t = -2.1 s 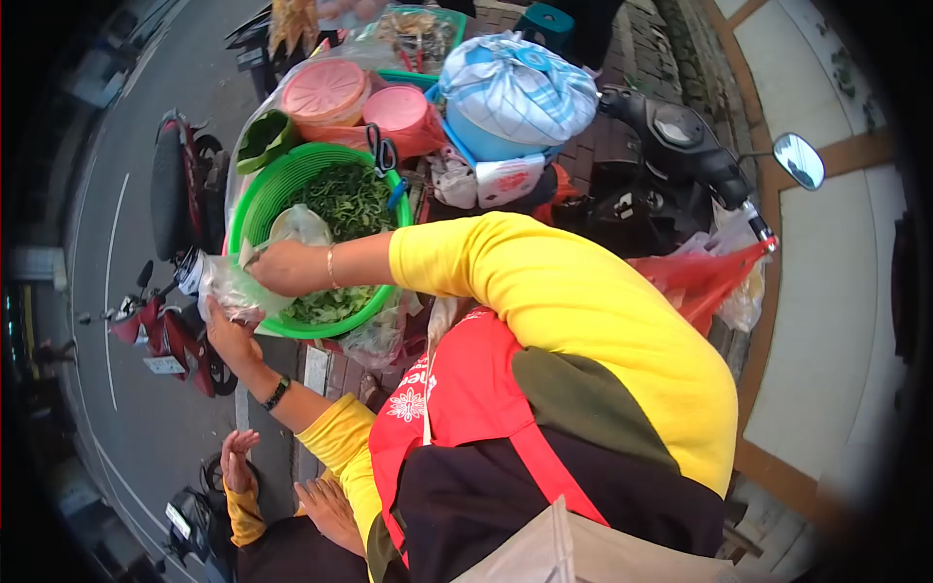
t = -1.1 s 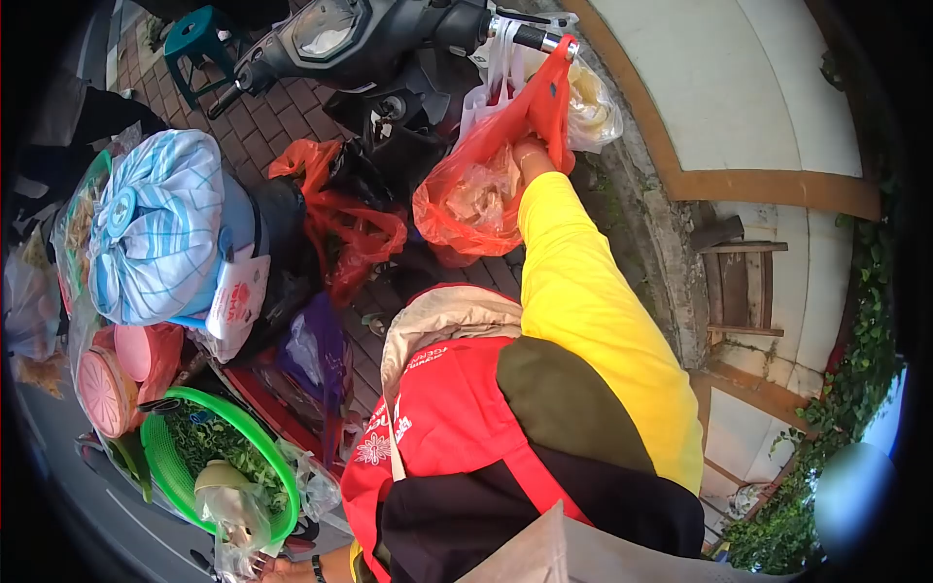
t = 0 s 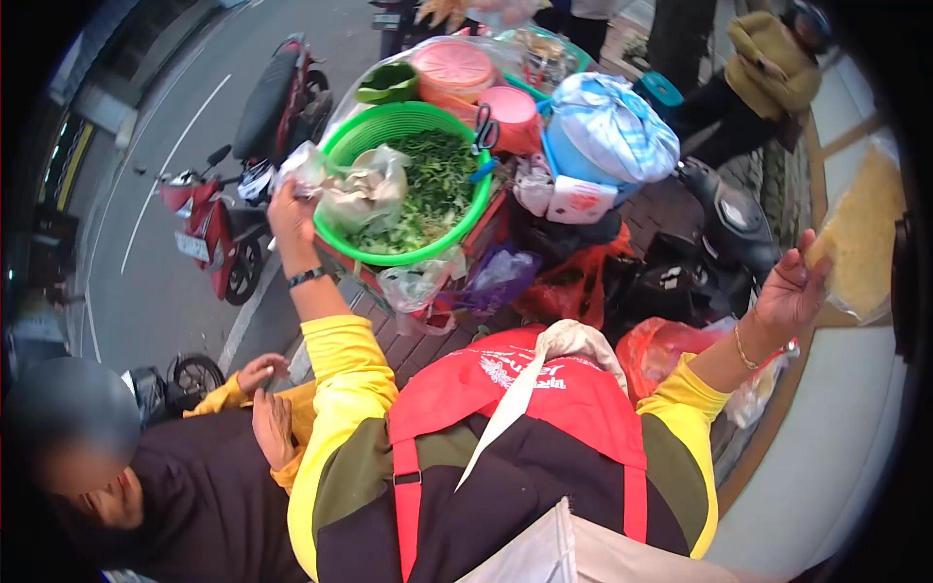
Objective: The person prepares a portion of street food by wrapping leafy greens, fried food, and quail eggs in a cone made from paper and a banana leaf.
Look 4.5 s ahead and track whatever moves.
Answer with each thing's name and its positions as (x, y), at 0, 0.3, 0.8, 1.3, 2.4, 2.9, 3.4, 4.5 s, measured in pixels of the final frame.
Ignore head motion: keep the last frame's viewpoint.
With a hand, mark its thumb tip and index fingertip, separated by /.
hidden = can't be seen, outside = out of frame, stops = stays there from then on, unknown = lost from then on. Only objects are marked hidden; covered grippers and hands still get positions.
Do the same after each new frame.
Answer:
clear plastic carrier bag: (318, 178) (338, 190) (353, 204) (335, 202) (342, 174) (331, 170) (344, 266) (278, 387)
flat yellow fried cracker in plastic wrap: (860, 233) (394, 127) (335, 168) (331, 197) (338, 172) (323, 157) (339, 253) (274, 403)
left hand: (290, 177)/(293, 174) (287, 170)/(299, 173) (294, 188)/(292, 188) (268, 169)/(278, 174) (273, 150)/(284, 163) (192, 188)/(199, 172) (272, 387)/(237, 355) (504, 306)/(497, 295)
right hand: (818, 260)/(822, 233) (429, 138)/(420, 112) (340, 171)/(347, 154) (336, 197)/(332, 176) (313, 144)/(329, 108) (269, 76)/(253, 70) (196, 200)/(165, 202) (521, 303)/(528, 296)

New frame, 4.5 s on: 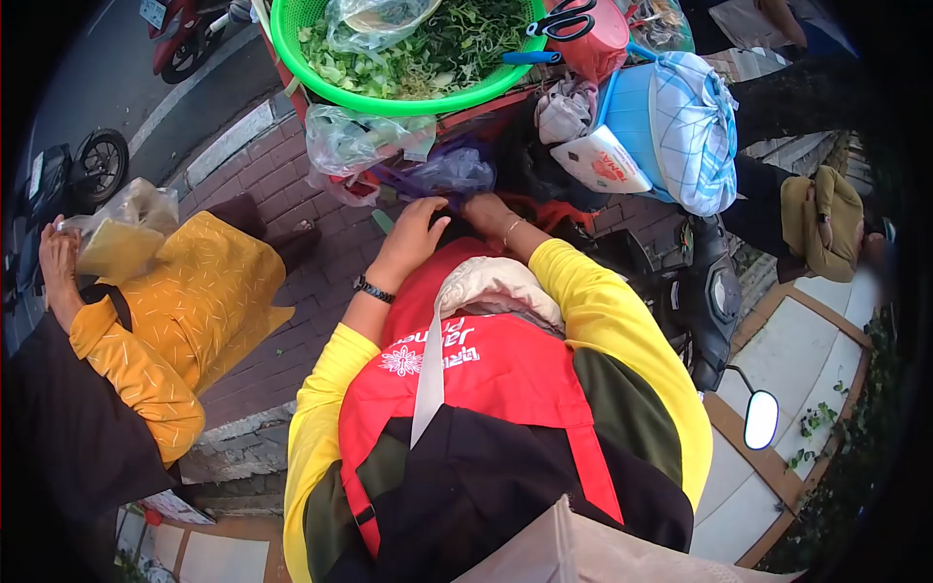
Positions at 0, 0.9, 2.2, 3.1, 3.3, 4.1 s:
purple plastic bag: (445, 175) (446, 198) (438, 186) (451, 182) (454, 180) (487, 176)
left hand: (446, 220)/(445, 202) (449, 258)/(446, 252) (456, 254)/(457, 248) (464, 262)/(462, 257) (465, 262)/(461, 258) (477, 217)/(471, 204)
right hand: (461, 216)/(472, 212) (456, 181)/(462, 172) (450, 219)/(450, 215) (439, 220)/(437, 213) (438, 222)/(438, 216) outside

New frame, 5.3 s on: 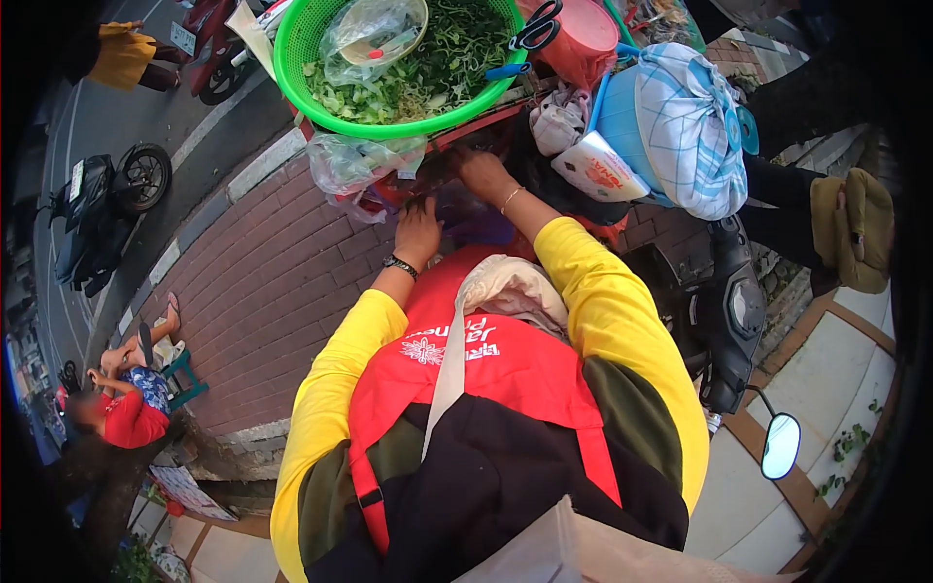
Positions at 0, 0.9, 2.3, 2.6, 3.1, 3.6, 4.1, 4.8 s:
brown wrapping paper sheet: hidden hidden (417, 193) (416, 214) (233, 471) (256, 339) (355, 287) (372, 291)
folded stack of brown papers: hidden hidden (426, 186) (497, 173) (372, 528) hidden hidden hidden
purple plastic bag: (469, 219) (468, 215) (469, 223) (469, 223) (469, 223) (469, 223) (453, 209) (444, 199)
left hand: (439, 226)/(430, 194) (440, 224)/(431, 186) (440, 216)/(434, 186) (406, 241)/(348, 214) (268, 412)/(236, 370) (238, 396)/(232, 369) (443, 252)/(450, 206) (429, 240)/(431, 223)
right hand: (459, 170)/(452, 161) (452, 166)/(442, 164) (457, 181)/(454, 176) (493, 229)/(479, 203) (277, 529)/(270, 539) (462, 179)/(464, 172) (467, 210)/(469, 209) (437, 182)/(437, 177)

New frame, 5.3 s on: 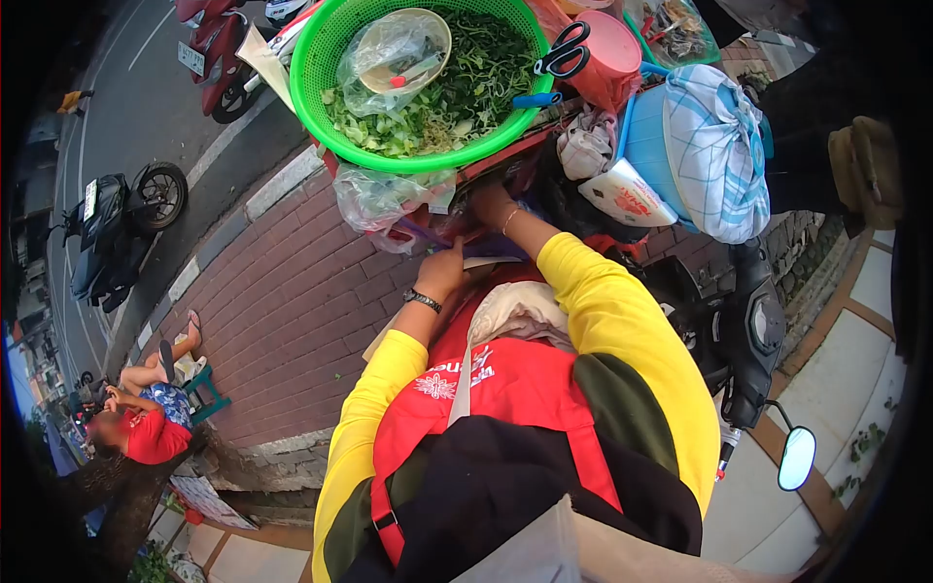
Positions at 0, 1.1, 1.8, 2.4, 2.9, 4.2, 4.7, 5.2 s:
purple plastic bag: (466, 245) (500, 255) stops
left hand: (467, 275)/(459, 237) (446, 276)/(450, 244) (440, 273)/(441, 261) (441, 282)/(446, 253) (440, 283)/(444, 248) (461, 285)/(465, 256) stops
right hand: (471, 200)/(468, 192) (469, 204)/(472, 202) (500, 252)/(496, 241) (474, 203)/(473, 184) (473, 229)/(476, 224) (486, 240)/(478, 228) (491, 248)/(486, 240) (481, 206)/(479, 194)

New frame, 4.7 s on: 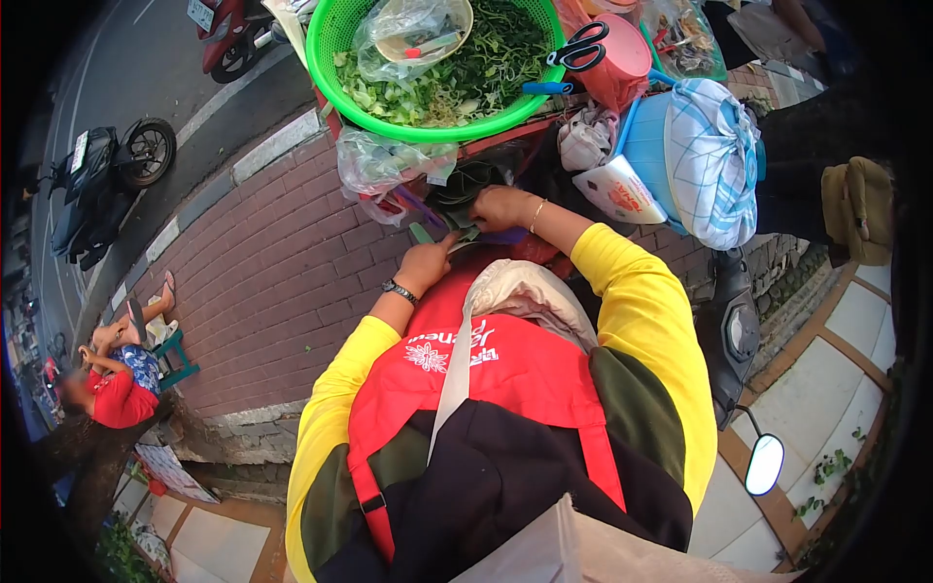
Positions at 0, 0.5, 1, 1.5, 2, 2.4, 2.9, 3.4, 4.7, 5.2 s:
brown wrapping paper sheet: hidden hidden (462, 234) (393, 178) (380, 94) (376, 110) (363, 106) (357, 55) (400, 91) (400, 68)
rectangular banana leaf piece: hidden (453, 187) (490, 146) outside (392, 123) (391, 118) (384, 123) (363, 81) (396, 92) (407, 93)
left hand: (447, 262)/(457, 232) (444, 256)/(456, 228) (425, 256)/(435, 230) (272, 182)/(289, 157) (321, 132)/(321, 116) (302, 135)/(310, 121) (303, 138)/(303, 120) (307, 95)/(303, 76) (326, 87)/(332, 69) (342, 86)/(343, 79)
right hand: (481, 227)/(477, 219) (478, 184)/(477, 172) (587, 143)/(588, 120) unknown

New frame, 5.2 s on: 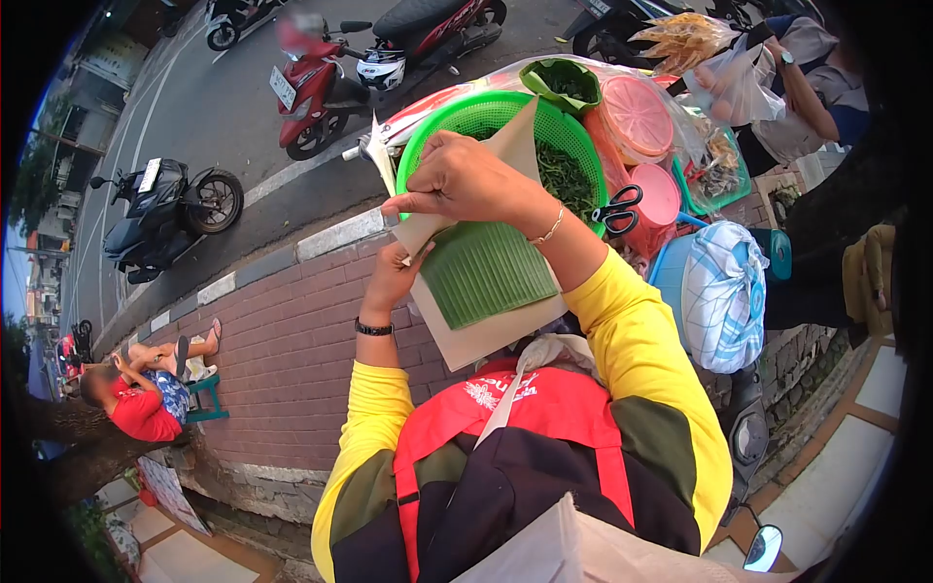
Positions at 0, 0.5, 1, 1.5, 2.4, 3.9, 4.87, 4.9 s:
small red and metal stapler: hidden hidden hidden hidden hidden (551, 153) (515, 106) (514, 105)
brown wrapping paper sheet: (481, 248) (502, 247) (505, 236) (552, 324) (425, 466) (365, 260) (513, 225) (512, 224)
rectangular banana leaf piece: (485, 270) (502, 247) (498, 272) hidden hidden (371, 293) (496, 223) (495, 223)
left hand: (432, 244)/(431, 235) (433, 260)/(440, 244) (442, 259)/(455, 245) (451, 309)/(476, 301) (384, 452)/(306, 396) (312, 266)/(301, 242) (482, 152)/(472, 155) (483, 153)/(471, 155)
right hand: (396, 218)/(447, 198) (451, 264)/(475, 217) (455, 268)/(458, 244) (443, 274)/(436, 258) (405, 437)/(388, 423) (554, 175)/(553, 151) (492, 159)/(497, 153) (491, 158)/(496, 154)

